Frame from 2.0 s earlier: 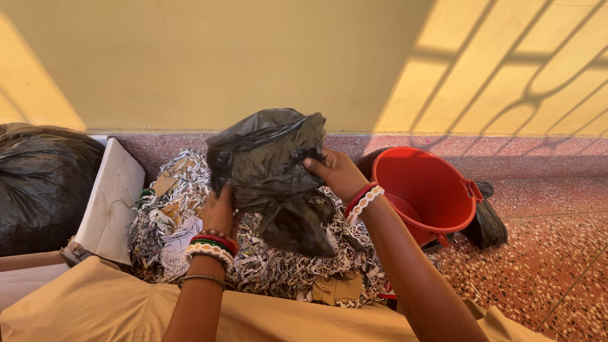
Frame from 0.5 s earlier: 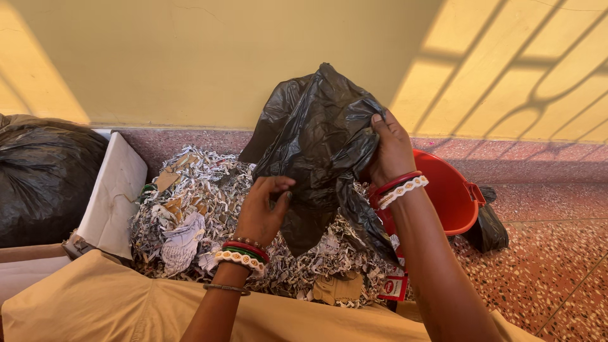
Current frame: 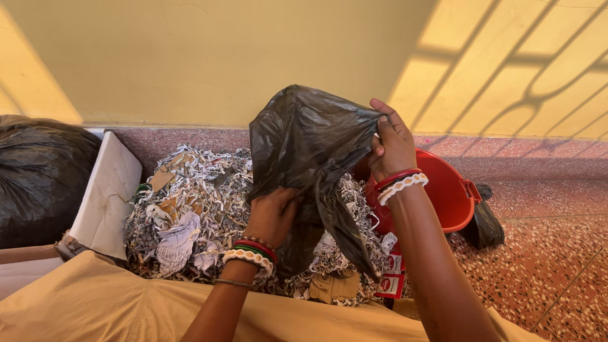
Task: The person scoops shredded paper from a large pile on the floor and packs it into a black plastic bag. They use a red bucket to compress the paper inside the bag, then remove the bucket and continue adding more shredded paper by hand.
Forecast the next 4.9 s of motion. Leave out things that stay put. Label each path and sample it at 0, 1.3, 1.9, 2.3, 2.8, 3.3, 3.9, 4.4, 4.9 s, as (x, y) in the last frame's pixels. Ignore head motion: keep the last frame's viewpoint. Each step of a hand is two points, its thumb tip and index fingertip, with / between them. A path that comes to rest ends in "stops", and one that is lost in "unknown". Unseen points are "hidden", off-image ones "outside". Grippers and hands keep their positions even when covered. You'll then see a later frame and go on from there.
black plastic bag: (309, 157) (289, 182) (286, 182) (289, 205) (279, 187) (288, 194) (315, 197) (299, 185) (272, 209)
left hand: (297, 200)/(298, 191) (211, 173)/(220, 184) (254, 180)/(260, 178) (254, 189)/(272, 189) (187, 202)/(204, 194) (167, 210)/(183, 197) (245, 205)/(248, 193) (227, 204)/(242, 191) (256, 212)/(255, 207)
right hand: (381, 117)/(372, 103) (374, 126)/(364, 120) (316, 157)/(318, 147) (307, 169)/(308, 172) (332, 153)/(327, 157) (392, 143)/(390, 146) (302, 209)/(292, 190) (334, 145)/(328, 140) (293, 191)/(294, 169)

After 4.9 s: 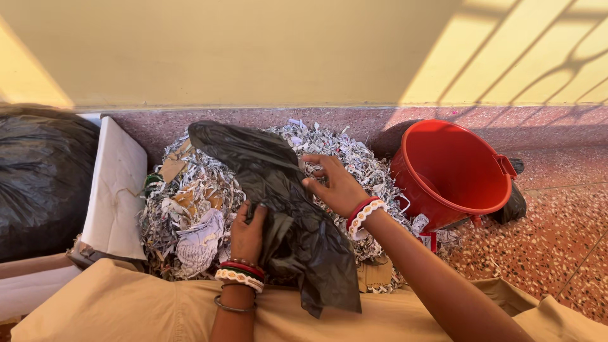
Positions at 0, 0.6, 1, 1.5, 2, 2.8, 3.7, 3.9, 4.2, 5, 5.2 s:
black plastic bag: (280, 204) (284, 219) (279, 232) (277, 195) (268, 189) (291, 182) (280, 179) (284, 183) (287, 188) (303, 191) (318, 200)
left hand: (263, 209)/(261, 202) (278, 217)/(277, 202) (270, 218)/(269, 205) (207, 208)/(213, 196) (246, 198)/(250, 193) (250, 208)/(256, 198) (212, 207)/(221, 211) (219, 208)/(230, 204) (230, 205)/(243, 201) (228, 199)/(212, 185) (305, 208)/(272, 156)
right hand: (307, 184)/(306, 160) (295, 193)/(293, 190) (287, 215)/(285, 199) (331, 161)/(327, 150) (282, 197)/(270, 180) (329, 152)/(329, 132) (343, 146)/(337, 140) (350, 149)/(340, 144) (319, 158)/(305, 145) (346, 139)/(334, 129) (331, 143)/(319, 134)

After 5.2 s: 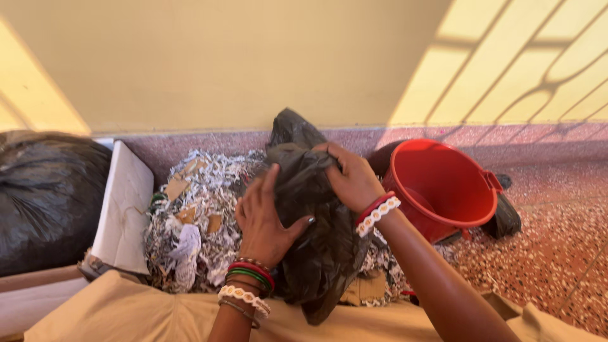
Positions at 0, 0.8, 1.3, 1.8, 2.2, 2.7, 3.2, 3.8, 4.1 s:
black plastic bag: (313, 214) (371, 207) (369, 218) (326, 203) (363, 214) (376, 199) (360, 212) (353, 219) (347, 214)
left hand: (302, 222)/(271, 174) (366, 143)/(377, 95) (353, 137)/(361, 118) (291, 159)/(299, 138) (361, 254)/(379, 243) (309, 178)/(318, 157) (251, 186)/(256, 152) (247, 222)/(261, 200) (258, 188)/(261, 174)
right hand: (324, 161)/(314, 154) (391, 147)/(374, 120) (366, 187)/(355, 194) (342, 194)/(332, 195) (367, 154)/(351, 144) (405, 150)/(387, 135) (413, 157)/(393, 137) (401, 166)/(377, 143) (386, 166)/(360, 140)

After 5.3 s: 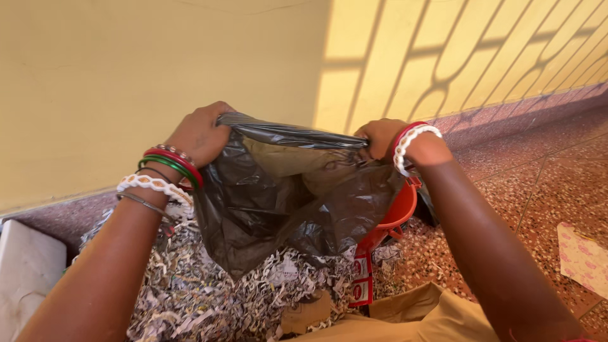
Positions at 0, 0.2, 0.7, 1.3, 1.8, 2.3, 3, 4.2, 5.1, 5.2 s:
black plastic bag: (295, 190) (340, 173) (389, 172) (366, 209) (366, 209) (358, 199) (364, 206) (365, 191) (375, 192) (373, 197)
left hand: (224, 129)/(232, 120) (284, 115)/(292, 107) (345, 126)/(350, 121) (324, 171)/(327, 157) (322, 175)/(319, 162) (314, 161)/(318, 156) (313, 177)/(316, 174) (313, 173)/(314, 163) (328, 216)/(332, 210) (332, 226)/(335, 222)
right hand: (364, 157)/(355, 145) (428, 120)/(423, 116) (470, 107)/(458, 103) (383, 175)/(375, 166) (383, 162)/(377, 155) (403, 160)/(393, 149) (399, 160)/(392, 156) (404, 161)/(397, 142) (414, 194)/(410, 195) (421, 199)/(419, 203)

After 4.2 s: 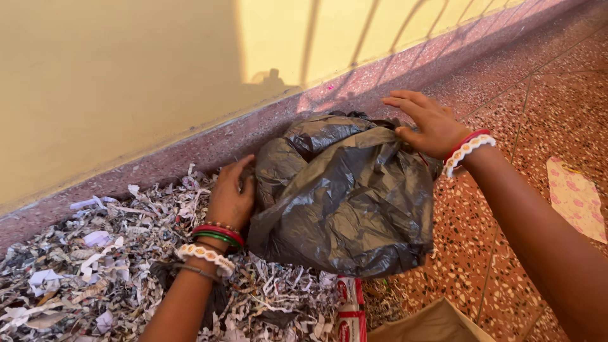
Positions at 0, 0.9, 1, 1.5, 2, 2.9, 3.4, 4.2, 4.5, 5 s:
black plastic bag: (342, 195) (365, 216) (363, 225) (349, 197) (350, 203) (348, 198) (342, 196) (339, 193) (345, 188) (330, 192)
left hand: (253, 177)/(252, 157) (286, 280)/(292, 262) (297, 297)/(301, 283) (281, 294)/(285, 269) (240, 235)/(242, 225) (279, 186)/(255, 161) (246, 198)/(256, 188) (301, 235)/(299, 200) (294, 240)/(282, 196) (290, 235)/(282, 196)
right hand: (398, 138)/(384, 105) (434, 212)/(422, 205) (445, 218)/(435, 215) (424, 198)/(424, 192) (412, 130)/(419, 128) (371, 118)/(374, 119) (384, 124)/(390, 122) (323, 191)/(319, 191) (299, 173)/(291, 165) (359, 214)/(349, 206)

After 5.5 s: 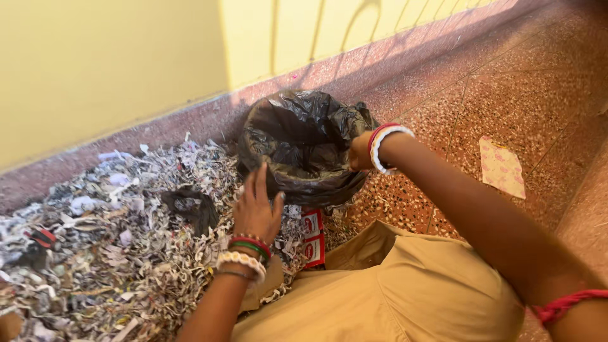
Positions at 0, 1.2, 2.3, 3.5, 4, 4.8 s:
black plastic bag: (306, 147) (304, 141) (298, 137) (291, 142) stops
handful of shredded paper: hidden hidden hidden hidden (98, 252) (109, 264)
left hand: (280, 193)/(262, 162) (280, 199)/(274, 201) (238, 149)/(237, 146) (252, 179)/(233, 153) (135, 272)/(121, 244) (94, 269)/(114, 256)
right hand: (356, 168)/(361, 164) (353, 188)/(357, 189) (359, 130)/(357, 120) (285, 169)/(274, 147) (169, 244)/(137, 209) (166, 210)/(153, 214)

